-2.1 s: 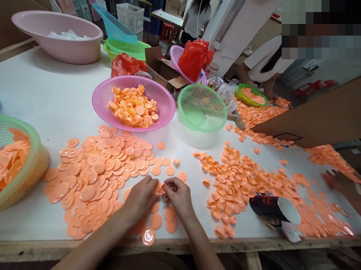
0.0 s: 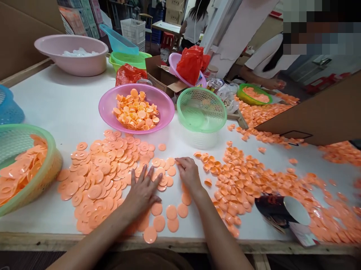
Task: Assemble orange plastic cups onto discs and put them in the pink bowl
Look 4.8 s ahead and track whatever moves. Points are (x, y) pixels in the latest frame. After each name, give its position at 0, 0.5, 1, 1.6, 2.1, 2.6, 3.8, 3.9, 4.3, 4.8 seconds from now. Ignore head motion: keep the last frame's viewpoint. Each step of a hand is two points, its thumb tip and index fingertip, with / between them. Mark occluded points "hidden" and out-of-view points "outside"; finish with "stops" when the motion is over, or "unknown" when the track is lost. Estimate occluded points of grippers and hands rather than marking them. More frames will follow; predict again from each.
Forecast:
small orange plastic cup: (177, 162) (173, 182) (175, 186) (166, 188) (168, 190) (167, 188) hidden hidden hidden hidden
small orange plastic cup: (208, 183) (208, 183) (208, 183) (208, 183) (208, 183) (208, 183) (198, 191) (182, 189) (167, 188) (168, 186)
left hand: (155, 193)/(159, 174) (154, 200)/(161, 186) (159, 207)/(168, 191) (161, 191)/(165, 192) (162, 193)/(164, 192) (165, 186)/(168, 190) (159, 194)/(162, 196) (160, 192)/(162, 195) (163, 188)/(166, 189) (165, 188)/(165, 192)
right hand: (181, 164)/(175, 159) (173, 177)/(174, 179) (177, 183)/(176, 187) (167, 193)/(161, 191) (170, 194)/(165, 192) (169, 194)/(165, 197) (195, 184)/(194, 181) (184, 187)/(183, 186) (170, 187)/(171, 190) (170, 188)/(169, 191)

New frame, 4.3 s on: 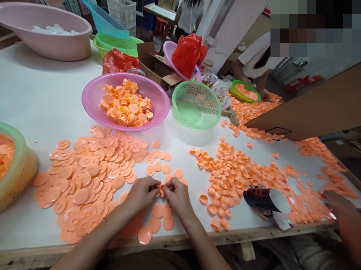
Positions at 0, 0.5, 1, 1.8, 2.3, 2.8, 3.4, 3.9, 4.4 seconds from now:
small orange plastic cup: (203, 200) (203, 200) (206, 200) (167, 188) (163, 186) (162, 190) hidden hidden hidden
small orange plastic cup: hidden hidden hidden (209, 225) (209, 225) (209, 225) (203, 228) (162, 184) (156, 182)
left hand: (158, 188)/(162, 189) (161, 187)/(161, 191) (140, 118)/(138, 116) (156, 190)/(159, 192) (159, 186)/(160, 188) (156, 185)/(157, 188) (133, 189)/(137, 191) (151, 184)/(151, 186) (153, 182)/(155, 183)
right hand: (166, 186)/(167, 190) (166, 187)/(164, 190) (209, 193)/(203, 188) (168, 185)/(168, 190) (166, 185)/(166, 190) (170, 188)/(167, 190) (204, 220)/(201, 224) (165, 180)/(163, 181) (161, 180)/(160, 184)

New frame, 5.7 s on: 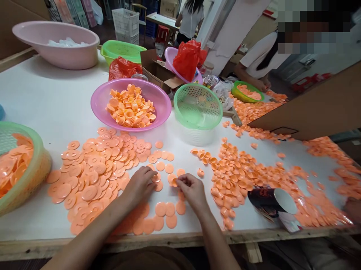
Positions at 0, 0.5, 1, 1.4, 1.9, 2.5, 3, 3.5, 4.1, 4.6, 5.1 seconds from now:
small orange plastic cup: (175, 182) (160, 176) (157, 174) (156, 173) hidden hidden hidden hidden hidden hidden hidden
small orange plastic cup: (201, 173) (201, 173) (201, 173) (201, 173) (201, 171) (162, 164) (158, 162) (152, 165) (150, 161) hidden hidden
small orange plastic cup: hidden hidden hidden hidden hidden hidden hidden hidden hidden (201, 160) (155, 177)
left hand: (151, 181)/(156, 178) (151, 178)/(155, 176) (153, 174)/(154, 176) (153, 175)/(152, 180) (136, 161)/(137, 158) (150, 169)/(152, 170) (148, 169)/(151, 168) (149, 165)/(152, 165) (151, 162)/(150, 168) (140, 120)/(137, 114) (149, 179)/(152, 181)
right hand: (178, 178)/(178, 180) (163, 176)/(162, 177) (161, 174)/(161, 177) (158, 173)/(157, 177) (200, 172)/(198, 168) (162, 162)/(162, 162) (161, 160)/(157, 161) (157, 168)/(152, 172) (154, 166)/(151, 170) (205, 157)/(199, 157) (160, 177)/(160, 178)

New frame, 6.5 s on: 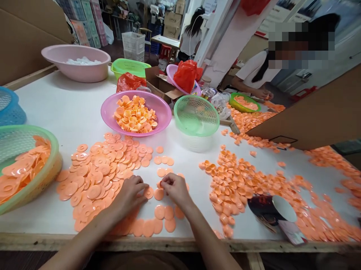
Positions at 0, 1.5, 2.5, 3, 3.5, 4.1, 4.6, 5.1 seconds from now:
small orange plastic cup: hidden hidden (199, 172) (160, 171) (150, 173) (151, 171) hidden hidden
small orange plastic cup: hidden hidden hidden (202, 182) (202, 182) (202, 182) (204, 180) (165, 171)
left hand: (145, 194)/(149, 190) (146, 126)/(144, 125) (142, 180)/(146, 175) (149, 178)/(149, 172) (147, 173)/(148, 172) (148, 170)/(147, 175) (134, 129)/(134, 129) (147, 173)/(149, 170)
right hand: (165, 181)/(164, 182) (199, 161)/(195, 157) (195, 172)/(196, 170) (163, 166)/(161, 170) (152, 170)/(152, 173) (152, 170)/(151, 172) (207, 183)/(200, 177) (168, 169)/(166, 169)

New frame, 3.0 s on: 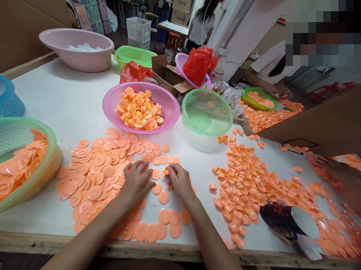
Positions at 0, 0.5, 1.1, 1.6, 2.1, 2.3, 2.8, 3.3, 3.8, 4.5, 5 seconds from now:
small orange plastic cup: (166, 173) (154, 174) (156, 172) hidden hidden hidden hidden hidden hidden hidden hidden
small orange plastic cup: (213, 187) (213, 187) (213, 187) (213, 185) (172, 173) (166, 173) (172, 182) (163, 176) (160, 176) (155, 179) (166, 198)
orange plastic disc: hidden hidden hidden hidden hidden hidden hidden (161, 178) (159, 179) (155, 181) (164, 197)
left hand: (153, 179)/(154, 173) (152, 174)/(153, 173) (153, 171)/(152, 176) (139, 126)/(139, 126) (151, 174)/(153, 171) (146, 172)/(149, 171) (155, 176)/(157, 171) (158, 178)/(163, 178) (159, 180)/(159, 184) (157, 178)/(155, 179) (165, 194)/(164, 195)
right hand: (169, 167)/(167, 171) (157, 171)/(157, 175) (157, 171)/(156, 173) (217, 188)/(209, 181) (174, 171)/(172, 171) (170, 168)/(169, 170) (173, 178)/(174, 181) (167, 176)/(167, 179) (164, 178)/(164, 182) (188, 181)/(182, 179) (172, 200)/(171, 191)

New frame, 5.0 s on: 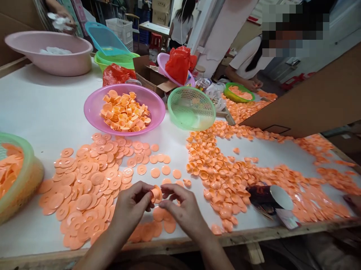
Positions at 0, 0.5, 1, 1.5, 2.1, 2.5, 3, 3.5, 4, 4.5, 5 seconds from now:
small orange plastic cup: (156, 195) (159, 200) (162, 207) (148, 172) hidden hidden hidden hidden hidden hidden hidden
orange plastic disc: (155, 195) (158, 195) (160, 203) (148, 171) hidden hidden hidden hidden hidden hidden hidden
small orange plastic cup: (187, 183) (187, 183) (187, 183) (187, 183) (192, 182) (160, 177) (143, 177) (145, 172) hidden hidden hidden
orange plastic disc: hidden hidden hidden hidden (144, 171) (148, 177) (144, 178) hidden hidden hidden hidden
small orange plastic cup: hidden hidden hidden hidden hidden hidden hidden hidden (195, 173) (175, 180) (149, 179)
orange plastic disc: hidden hidden hidden hidden hidden hidden hidden hidden hidden (145, 189) (145, 181)
left hand: (155, 192)/(155, 193) (156, 202)/(160, 193) (162, 212)/(166, 203) (148, 170)/(147, 164) (141, 175)/(145, 174) (144, 179)/(146, 178) (144, 177)/(146, 178) (143, 177)/(143, 179) (122, 126)/(123, 124) (139, 189)/(143, 190) (141, 183)/(143, 184)
right hand: (162, 197)/(162, 188) (161, 204)/(157, 192) (167, 209)/(161, 199) (172, 195)/(168, 184) (190, 183)/(189, 178) (161, 175)/(157, 172) (150, 176)/(150, 178) (150, 175)/(150, 176) (194, 170)/(191, 169) (175, 178)/(174, 178) (155, 179)/(154, 181)

